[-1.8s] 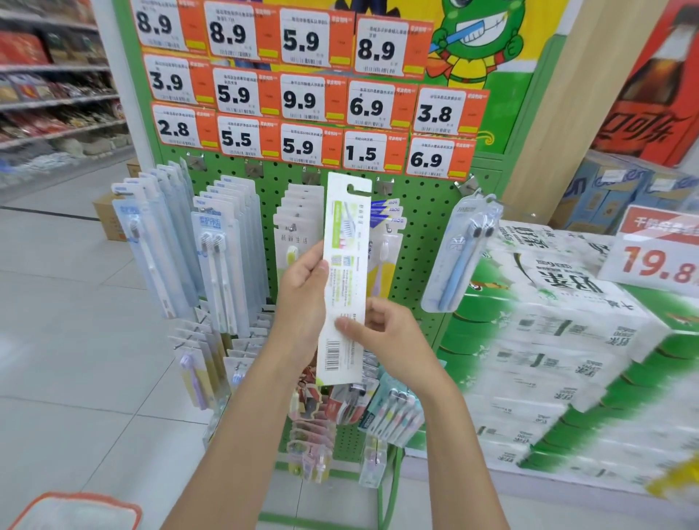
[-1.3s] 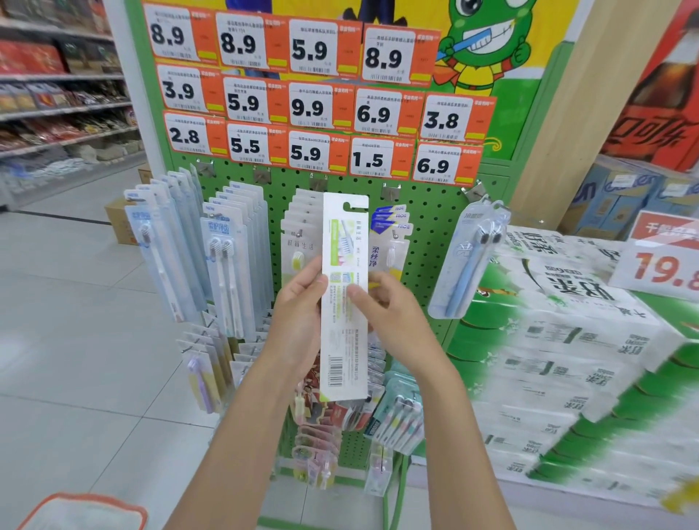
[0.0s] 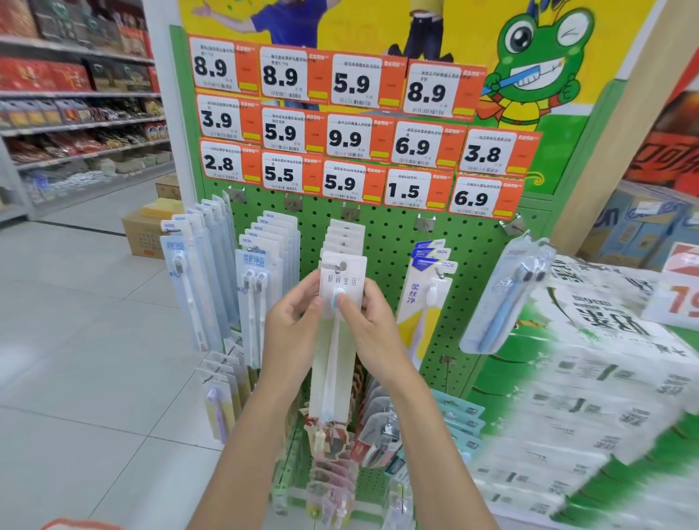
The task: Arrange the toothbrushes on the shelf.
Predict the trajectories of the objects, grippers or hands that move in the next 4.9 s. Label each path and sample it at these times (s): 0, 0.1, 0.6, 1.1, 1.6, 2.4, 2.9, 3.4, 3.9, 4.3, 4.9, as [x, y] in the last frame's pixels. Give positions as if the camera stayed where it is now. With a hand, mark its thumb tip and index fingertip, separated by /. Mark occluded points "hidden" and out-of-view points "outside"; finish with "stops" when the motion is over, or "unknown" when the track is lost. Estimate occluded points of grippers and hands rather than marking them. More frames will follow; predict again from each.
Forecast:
blue-bristled toothbrush pack: [335, 339] [328, 333] [334, 322] [325, 316] [337, 316] [360, 311] stops
yellow-bristled toothbrush pack: [351, 311] [351, 311] [351, 311] [346, 293] [382, 339] [384, 391] [400, 368] [398, 342] [367, 329] [379, 351] [418, 345]
left hand: [322, 297]/[330, 266] [325, 294]/[327, 266] [323, 287]/[323, 272] [322, 286]/[319, 270] [326, 287]/[317, 268] [369, 318]/[368, 300] [369, 319]/[370, 308] [364, 316]/[362, 293] [351, 309]/[365, 300] [364, 324]/[375, 317] [415, 368]/[402, 296]
right hand: [339, 295]/[336, 280] [336, 296]/[335, 283] [384, 245]/[362, 234] [363, 249]/[358, 251] [396, 276]/[384, 255] [399, 338]/[385, 350] [400, 353]/[386, 350] [389, 364]/[383, 333] [377, 375]/[379, 338] [392, 346]/[377, 347] [406, 290]/[414, 250]

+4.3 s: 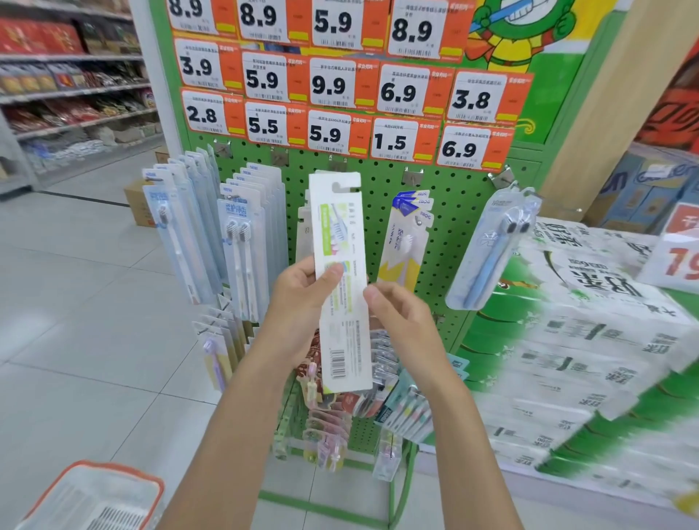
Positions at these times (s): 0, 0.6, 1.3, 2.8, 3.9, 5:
blue-bristled toothbrush pack: [319, 239] [319, 239] [319, 239] [292, 253] [296, 261] [311, 232]
yellow-bristled toothbrush pack: [342, 282] [377, 274] [366, 226] [342, 257] [345, 259] hidden
left hand: [340, 268]/[352, 262] [388, 309]/[378, 242] [306, 229]/[300, 195] [299, 228]/[302, 193] [297, 226]/[298, 193] [358, 243]/[359, 220]
right hand: [367, 289]/[354, 291] [380, 234]/[390, 195] [379, 150]/[367, 142] [338, 202]/[339, 200] [351, 192]/[346, 193] [386, 256]/[378, 261]

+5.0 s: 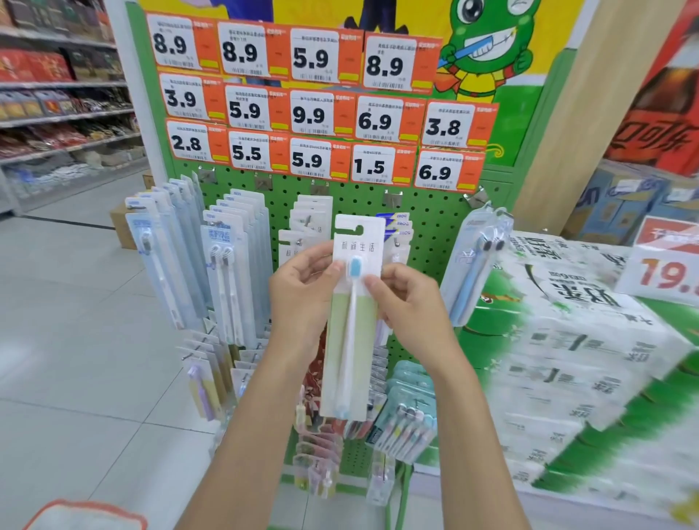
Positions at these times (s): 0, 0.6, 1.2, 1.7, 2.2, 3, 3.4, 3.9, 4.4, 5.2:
blue-bristled toothbrush pack: [291, 251] [291, 251] [291, 251] [291, 251] [291, 251] [291, 251] [291, 251] [279, 272] [273, 274] [291, 244]
blue-bristled toothbrush pack: [351, 317] [358, 297] [327, 282] [318, 280] [319, 289] [350, 277] [356, 243] [333, 265] [319, 268] hidden
left hand: [339, 265]/[339, 244] [346, 276]/[343, 263] [322, 263]/[340, 275] [307, 270]/[324, 265] [309, 277]/[329, 273] [367, 287]/[351, 255] [289, 244]/[288, 214] [298, 243]/[300, 215] [289, 246]/[291, 215] [284, 249]/[282, 225]
right hand: [366, 277]/[359, 283] [370, 310]/[359, 307] [347, 306]/[345, 295] [317, 371]/[310, 335] [321, 294]/[331, 281] [372, 202]/[367, 183] [361, 170]/[358, 195] [329, 215]/[353, 220] [318, 219]/[315, 222] [316, 213]/[318, 215]

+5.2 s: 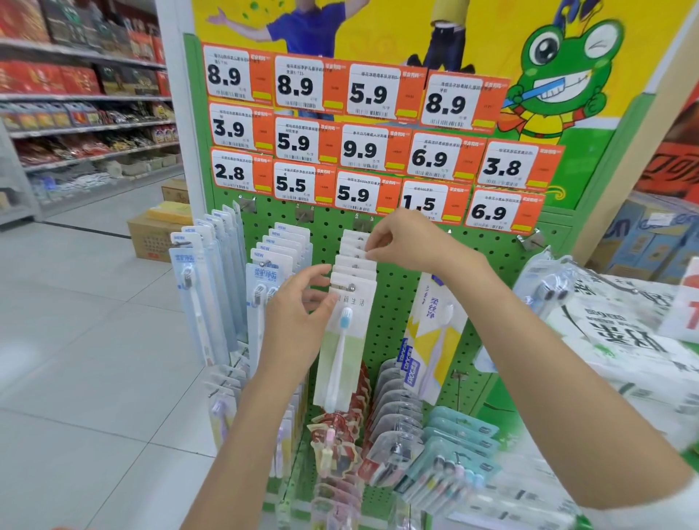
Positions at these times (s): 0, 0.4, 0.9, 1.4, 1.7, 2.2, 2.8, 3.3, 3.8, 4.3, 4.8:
pink-bristled toothbrush pack: hidden [378, 296] [389, 345] [387, 364] [393, 377] [389, 382] [388, 331] [376, 301] [372, 309] [383, 339] [394, 348]
left hand: [334, 292]/[334, 266] [340, 292]/[339, 266] [341, 301]/[335, 264] [385, 311]/[392, 289] [389, 315]/[398, 303] [384, 319]/[387, 300] [379, 331]/[373, 305] [358, 305]/[383, 289] [355, 311]/[372, 296] [368, 335]/[387, 320] [413, 339]/[410, 309]
right hand: [366, 253]/[366, 254] [389, 254]/[392, 264] [417, 272]/[405, 252] [433, 272]/[419, 273] [421, 277]/[414, 283] [410, 337]/[403, 359] [399, 379]/[389, 363] [396, 373]/[399, 332] [373, 388]/[368, 363] [412, 294]/[411, 275] [429, 267]/[396, 272]

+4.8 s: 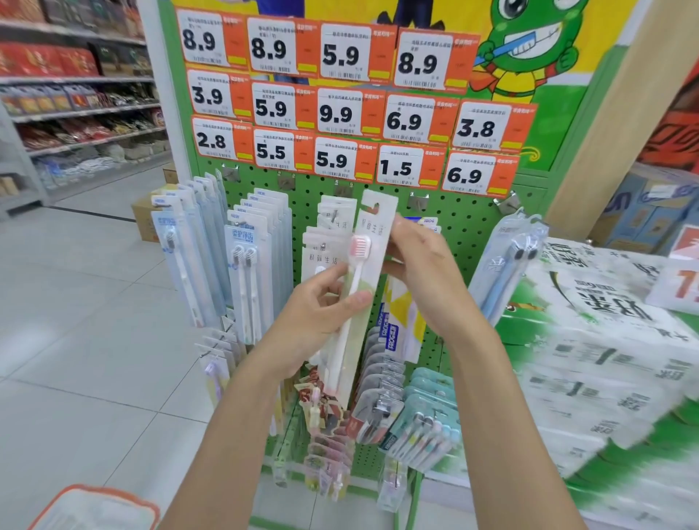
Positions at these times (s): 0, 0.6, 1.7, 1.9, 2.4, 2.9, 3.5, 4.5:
blue-bristled toothbrush pack: [320, 268] [320, 268] [289, 271] [292, 273] [290, 275] [300, 289] [313, 279] [313, 279]
pink-bristled toothbrush pack: [355, 297] [366, 256] [339, 223] [333, 225] hidden hidden hidden hidden
yellow-bristled toothbrush pack: hidden hidden hidden hidden [341, 218] [356, 244] [360, 288] [360, 326]
left hand: [373, 289]/[372, 261] [308, 254]/[308, 233] [317, 244]/[310, 233] [317, 245]/[311, 234] [310, 243]/[306, 232] [315, 251]/[313, 241] [332, 263]/[335, 252] [355, 293]/[359, 287]
right hand: [388, 221]/[356, 225] [385, 187]/[373, 188] [340, 212]/[335, 214] [335, 215]/[330, 221] [352, 208]/[348, 212] [363, 207]/[355, 201] [402, 215]/[379, 209] [376, 306]/[370, 323]

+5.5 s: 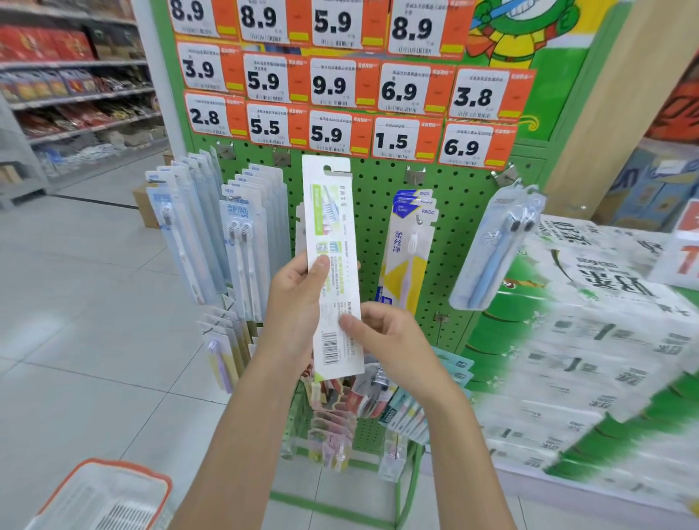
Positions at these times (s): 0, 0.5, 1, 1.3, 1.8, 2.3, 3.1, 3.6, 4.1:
blue-bristled toothbrush pack: [300, 243] [300, 243] [300, 243] [300, 243] [300, 243] [300, 243] [282, 244] stops
yellow-bristled toothbrush pack: [333, 268] [335, 279] [345, 274] [348, 259] [390, 248] [362, 235] [351, 234] [343, 226] hidden
left hand: [326, 260]/[343, 256] [314, 254]/[338, 253] [322, 244]/[357, 245] [354, 246]/[365, 239] [301, 215]/[306, 208] [311, 214]/[301, 203] [309, 217]/[307, 215] [299, 216]/[299, 213] [299, 215]/[299, 213]
right hand: [343, 317]/[332, 319] [342, 298]/[340, 295] [358, 217]/[358, 192] [380, 171]/[353, 182] [409, 143]/[388, 153] [374, 173]/[361, 180] [354, 177]/[346, 182] [342, 180]/[334, 184] [336, 174]/[340, 181]

